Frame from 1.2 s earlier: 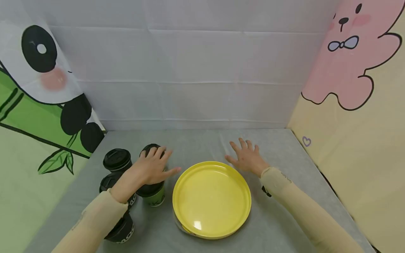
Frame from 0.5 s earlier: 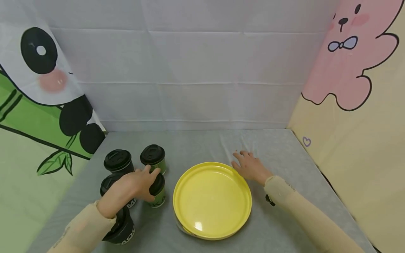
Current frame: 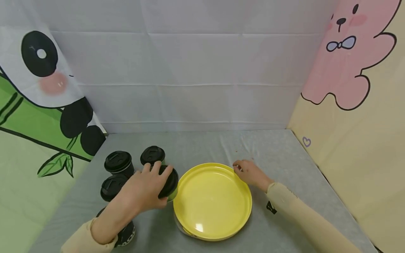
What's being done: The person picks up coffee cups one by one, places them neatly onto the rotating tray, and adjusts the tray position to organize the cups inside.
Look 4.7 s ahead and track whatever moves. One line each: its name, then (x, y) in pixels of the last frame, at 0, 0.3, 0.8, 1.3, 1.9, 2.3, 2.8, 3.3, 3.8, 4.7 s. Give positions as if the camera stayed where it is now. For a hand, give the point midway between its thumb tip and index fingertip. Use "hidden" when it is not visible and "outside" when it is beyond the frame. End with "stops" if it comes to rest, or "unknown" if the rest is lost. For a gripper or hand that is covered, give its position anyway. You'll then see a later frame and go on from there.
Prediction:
green coffee cup with black lid: (165, 184) (197, 201) (211, 204) (213, 211) (214, 213) (208, 213) (187, 196) stops
black coffee cup with black lid: (120, 229) (120, 229) (120, 229) (120, 229) (120, 229) (120, 229) (120, 229) (120, 229) (117, 222) (200, 218)
left hand: (166, 184) (195, 197) (212, 202) (215, 211) (218, 212) (208, 203) (167, 195) (132, 208) (126, 220) (208, 222)
right hand: (227, 166) (228, 169) (231, 172) (230, 172) (230, 172) (233, 177) (240, 188) (243, 200) (244, 208) (244, 211)

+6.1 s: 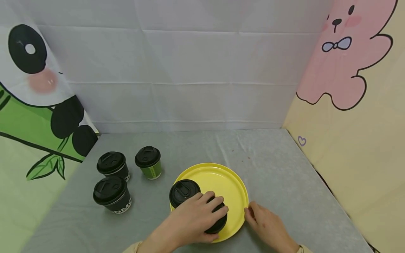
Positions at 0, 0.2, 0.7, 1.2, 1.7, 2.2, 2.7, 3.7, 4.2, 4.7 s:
black coffee cup with black lid: (211, 216) (212, 217) (212, 215) (210, 217) (181, 202) stops
black coffee cup with black lid: (112, 195) (112, 195) (112, 195) (112, 195) (112, 195) (112, 195) (113, 194) (133, 195) (191, 218) (216, 221)
left hand: (217, 222) (218, 224) (219, 222) (220, 221) (173, 189) (119, 178) (117, 186) (140, 191) (202, 222) (222, 227)
right hand: (241, 213) (241, 213) (241, 213) (238, 191) (229, 175) (233, 178) (237, 187) (236, 205) (235, 210) (234, 212)

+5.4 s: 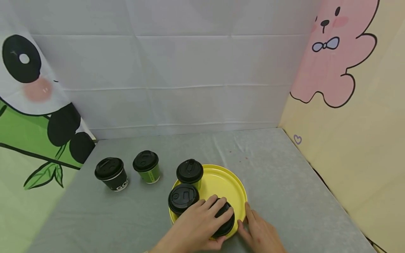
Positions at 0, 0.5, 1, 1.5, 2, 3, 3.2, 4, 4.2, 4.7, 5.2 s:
black coffee cup with black lid: (218, 219) (216, 216) (214, 216) (188, 201) stops
black coffee cup with black lid: (111, 174) (111, 174) (111, 174) (111, 174) (111, 174) (115, 175) (114, 176) (173, 185) (201, 203) (220, 212) (217, 213)
left hand: (224, 223) (222, 218) (220, 219) (179, 183) (116, 164) (112, 173) (112, 174) (175, 195) (204, 214) (223, 221) (219, 222)
right hand: (235, 212) (237, 209) (235, 184) (231, 178) (236, 185) (236, 200) (236, 200) (235, 205) stops

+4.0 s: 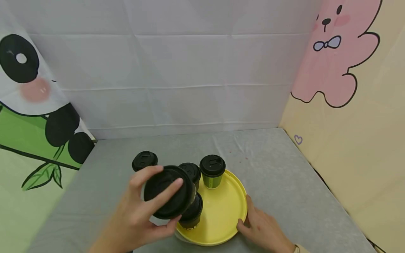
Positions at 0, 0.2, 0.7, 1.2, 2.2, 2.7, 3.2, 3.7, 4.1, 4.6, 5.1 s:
black coffee cup with black lid: (170, 192) (200, 209) (220, 216) (217, 216) (206, 212) stops
green coffee cup with black lid: (146, 166) (146, 166) (146, 166) (146, 166) (146, 166) (146, 166) (146, 166) (147, 167) (143, 159) (169, 164) (211, 195)
left hand: (174, 198) (203, 217) (223, 223) (219, 224) (190, 198) (138, 156) (140, 156) (144, 162) (143, 157) (171, 165) (214, 199)
right hand: (235, 206) (235, 207) (235, 208) (235, 208) (239, 182) (234, 183) (236, 192) (237, 200) (235, 207) (235, 208) (233, 210)

